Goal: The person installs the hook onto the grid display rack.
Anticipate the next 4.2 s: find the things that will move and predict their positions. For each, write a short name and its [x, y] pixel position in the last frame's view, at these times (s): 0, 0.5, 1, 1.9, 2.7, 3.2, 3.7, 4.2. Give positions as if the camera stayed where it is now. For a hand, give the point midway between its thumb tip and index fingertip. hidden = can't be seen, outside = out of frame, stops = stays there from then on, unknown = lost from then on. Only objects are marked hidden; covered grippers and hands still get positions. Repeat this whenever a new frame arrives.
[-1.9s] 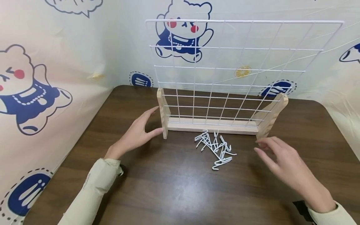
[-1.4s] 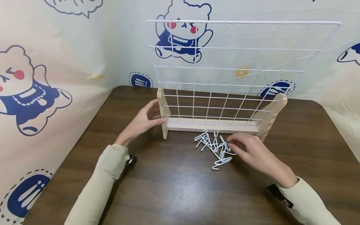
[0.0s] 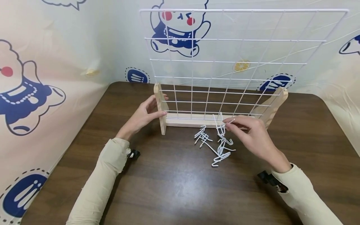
white wire hook: [221, 126] [231, 119] [242, 113] [269, 98] [276, 92] [292, 81] [309, 62] [311, 54]
right hand: [221, 125] [232, 119] [243, 115] [273, 102] [279, 96] [297, 89] [313, 70] [318, 58]

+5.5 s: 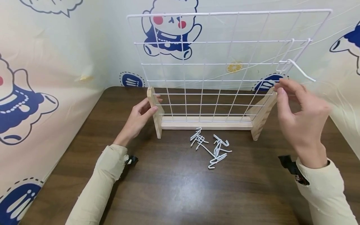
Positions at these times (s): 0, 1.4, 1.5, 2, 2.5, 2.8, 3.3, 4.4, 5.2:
white wire hook: [221, 140] [221, 140] [221, 140] [221, 139] [225, 135] [225, 132] [217, 137] [210, 136] [218, 140]
right hand: [275, 84] [225, 118] [222, 122] [220, 142] [225, 137] [225, 132] [216, 134] [213, 136] [217, 135]

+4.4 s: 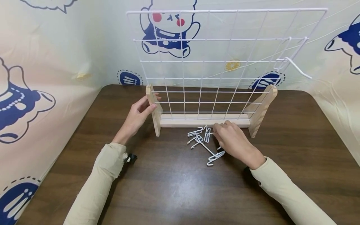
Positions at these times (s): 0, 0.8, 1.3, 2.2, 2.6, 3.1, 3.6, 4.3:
white wire hook: [209, 134] [216, 137] [213, 139] [214, 131] [219, 134] [219, 118] [220, 111] [224, 114]
right hand: [211, 134] [215, 133] [208, 135] [214, 129] [218, 129] [218, 122] [222, 117] [225, 109]

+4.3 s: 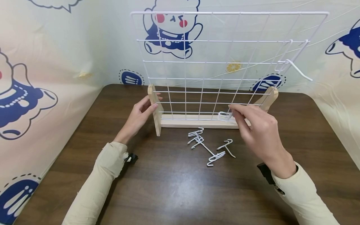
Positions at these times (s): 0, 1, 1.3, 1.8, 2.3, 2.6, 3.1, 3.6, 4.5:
white wire hook: [226, 114] [220, 130] [213, 127] [213, 118] [216, 110] [223, 98] [226, 59] [223, 49] [223, 55]
right hand: [226, 110] [215, 115] [212, 119] [215, 119] [219, 115] [227, 103] [223, 67] [214, 57] [224, 117]

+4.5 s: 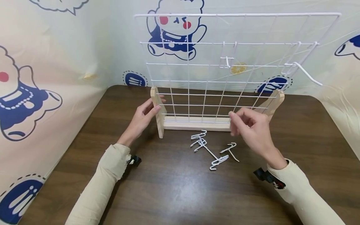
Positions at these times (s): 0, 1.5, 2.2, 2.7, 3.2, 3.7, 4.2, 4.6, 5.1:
white wire hook: [229, 150] [231, 145] [229, 143] [230, 137] [224, 139] [225, 145] [221, 143] [219, 136] [208, 136]
right hand: [227, 120] [226, 141] [225, 140] [227, 136] [221, 135] [220, 139] [218, 138] [218, 136] [209, 144]

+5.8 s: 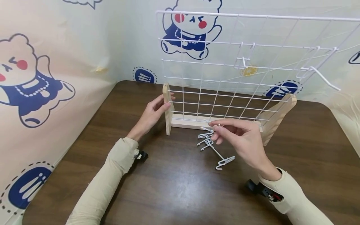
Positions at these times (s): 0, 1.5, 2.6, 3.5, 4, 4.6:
white wire hook: [212, 129] [198, 84] [194, 47] [198, 51] [194, 50] [191, 67]
right hand: [209, 127] [187, 95] [183, 56] [182, 72] [176, 74] [178, 87]

